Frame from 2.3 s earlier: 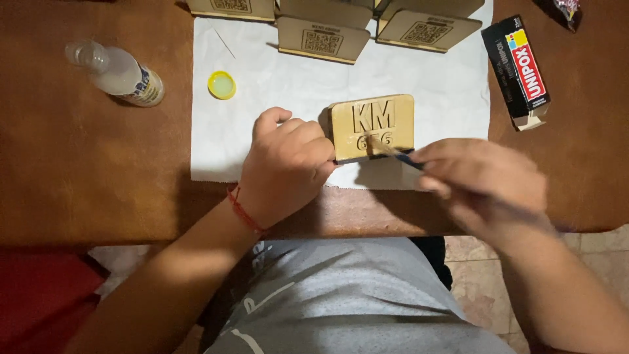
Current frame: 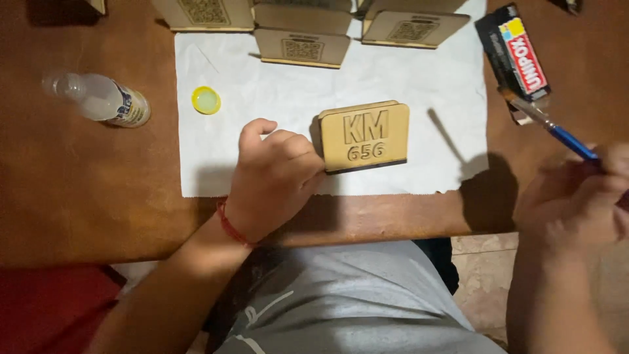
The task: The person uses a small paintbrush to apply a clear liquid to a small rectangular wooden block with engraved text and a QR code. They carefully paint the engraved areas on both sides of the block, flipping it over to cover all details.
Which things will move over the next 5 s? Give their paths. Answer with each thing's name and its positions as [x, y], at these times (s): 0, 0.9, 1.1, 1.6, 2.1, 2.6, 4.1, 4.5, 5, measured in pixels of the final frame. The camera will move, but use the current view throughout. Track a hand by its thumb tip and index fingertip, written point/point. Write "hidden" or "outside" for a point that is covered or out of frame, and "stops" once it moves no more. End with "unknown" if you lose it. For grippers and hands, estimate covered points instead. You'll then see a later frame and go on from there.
wooden holder engraved with KM 656 and a QR code: [365, 138] [360, 139] [372, 154] [346, 150] [341, 150] [346, 156] [332, 153] [333, 149] [335, 149]
small blue paintbrush: [576, 147] [535, 164] [535, 163] [529, 196] [525, 206] [484, 219] [223, 85] [250, 35] [500, 66]
left hand: [301, 158]/[303, 178] [311, 184]/[306, 196] [313, 195]/[310, 205] [314, 193]/[300, 196] [297, 180]/[293, 193] [292, 179]/[290, 199] [309, 185]/[293, 185] stops
right hand: [603, 172]/[597, 163] [485, 183]/[517, 161] [483, 184]/[516, 159] [514, 197]/[508, 183] [507, 196]/[500, 189] [452, 218]/[437, 205] [202, 100]/[200, 92] [237, 31]/[246, 38] [507, 51]/[491, 56]

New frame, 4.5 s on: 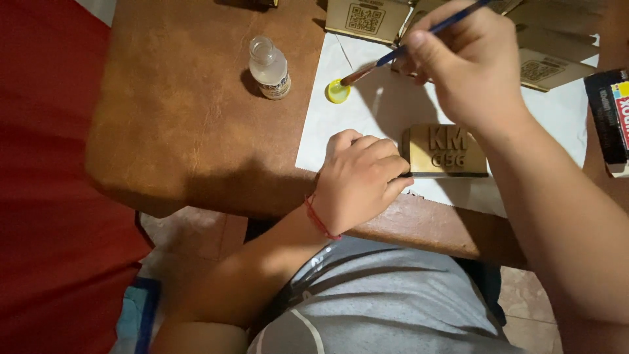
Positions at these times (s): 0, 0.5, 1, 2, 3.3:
small blue paintbrush: [418, 39] outside [606, 177] [572, 103] [613, 98]
left hand: [412, 180]/[397, 177] [414, 179]/[402, 178] [414, 177]/[391, 179] [420, 176]/[388, 182] [393, 174]/[389, 184]
right hand: [408, 34]/[414, 41] outside [564, 169]/[558, 164] [544, 115]/[535, 116] outside/[606, 109]

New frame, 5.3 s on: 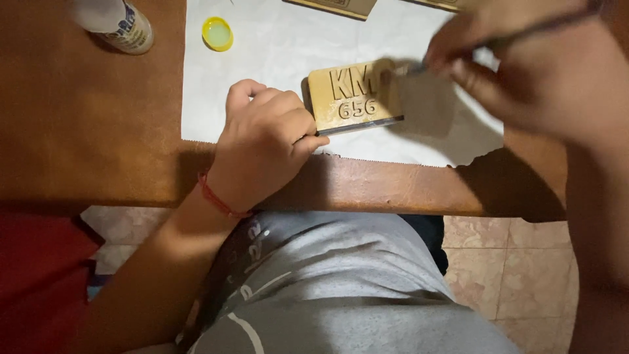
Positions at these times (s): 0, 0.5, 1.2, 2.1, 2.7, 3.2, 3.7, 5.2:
wooden holder engraved with KM 656 and a QR code: [355, 96] [353, 95] [352, 95] [353, 96] [354, 97] [363, 113] [361, 105] [360, 108]
small blue paintbrush: [493, 43] [458, 50] [429, 41] [455, 49] [438, 16] [579, 83] [538, 80] [553, 116]
left hand: [330, 134]/[295, 143] [334, 131]/[296, 142] [334, 128]/[294, 142] [329, 136]/[292, 140] [327, 134]/[292, 142] [286, 124]/[289, 153] [313, 136]/[305, 143] [308, 132]/[301, 144]
right hand: [431, 75]/[428, 83] [391, 75]/[392, 70] [385, 54]/[397, 56] [366, 64]/[380, 60] [387, 30]/[396, 41] [612, 69]/[616, 65] [495, 60]/[503, 71] [483, 104]/[487, 106]

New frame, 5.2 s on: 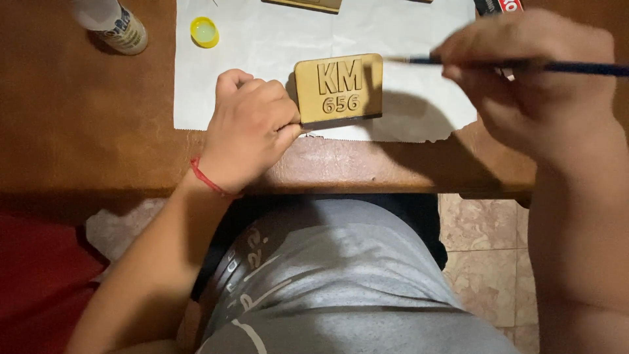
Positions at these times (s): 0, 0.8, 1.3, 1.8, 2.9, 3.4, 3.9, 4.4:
wooden holder engraved with KM 656 and a QR code: [339, 90] [339, 90] [340, 88] [340, 87] [358, 114] [356, 114] [356, 115] [354, 109]
small blue paintbrush: [501, 64] [456, 127] [368, 103] [381, 107] [438, 185] [383, 195] [507, 174] [541, 139]
left hand: [293, 117]/[287, 129] [292, 117]/[286, 128] [292, 117]/[283, 128] [291, 120]/[287, 127] [307, 127]/[308, 135] [288, 133]/[302, 140] [287, 137]/[310, 134] [299, 119]/[307, 121]
right hand: [440, 62]/[444, 64] [406, 126]/[413, 122] [358, 103]/[372, 103] [336, 111]/[342, 112] [421, 164]/[428, 180] [361, 180]/[369, 186] [491, 148]/[487, 161] [563, 143]/[550, 147]

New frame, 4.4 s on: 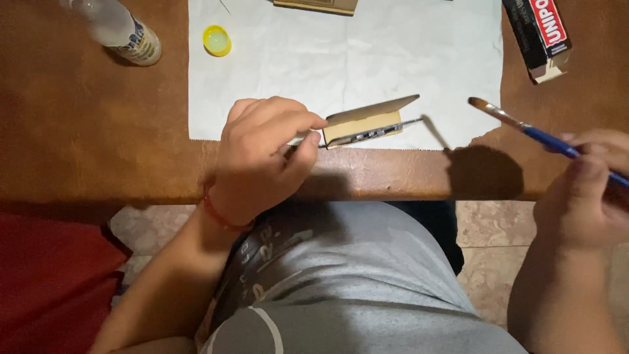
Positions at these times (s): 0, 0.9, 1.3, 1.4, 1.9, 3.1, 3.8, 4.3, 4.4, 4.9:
wooden holder engraved with KM 656 and a QR code: [369, 123] [376, 135] [367, 105] [372, 103] [376, 85] [327, 95] [272, 131] [267, 99] [268, 91] [261, 91]
small blue paintbrush: [570, 151] [542, 125] [543, 53] [553, 83] [581, 149] outside outside outside outside outside
left hand: [312, 134]/[321, 135] [322, 175]/[343, 149] [313, 92]/[329, 108] [344, 82]/[327, 112] [421, 120]/[359, 115] [332, 196]/[313, 130] [244, 244]/[277, 150] [222, 193]/[270, 129] [221, 186]/[269, 121] [212, 187]/[267, 127]
right hand: [594, 157]/[580, 159] [587, 128]/[562, 127] [563, 56]/[574, 54] [604, 91]/[587, 83] [624, 165]/[611, 153] outside [197, 4]/[191, 0] outside/[229, 4] outside outside

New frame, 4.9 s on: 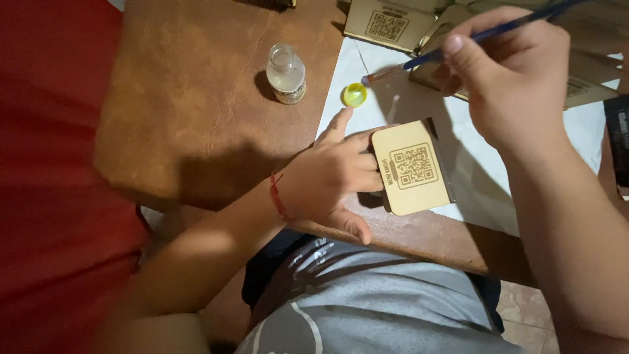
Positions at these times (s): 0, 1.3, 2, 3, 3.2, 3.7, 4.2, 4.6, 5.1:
wooden holder engraved with KM 656 and a QR code: [412, 167] [482, 155] [475, 157] [475, 167] [478, 168] [472, 168] [467, 188] [465, 198] [459, 197]
small blue paintbrush: [472, 39] [577, 285] [581, 259] [607, 255] outside [624, 272] [622, 261] [604, 227] [604, 269]
left hand: [366, 244]/[391, 189] [468, 238]/[440, 183] [462, 229]/[434, 187] [458, 239]/[430, 194] [458, 240]/[432, 196] [457, 233]/[423, 198] [452, 254]/[431, 204] [451, 233]/[438, 212] [452, 256]/[446, 211]
right hand: [440, 34]/[447, 48] [560, 276]/[556, 257] [548, 252]/[548, 245] [569, 230]/[569, 224] [608, 210]/[612, 207] [586, 250]/[586, 244] [597, 256]/[576, 241] [581, 229]/[578, 216] [607, 275]/[587, 267]

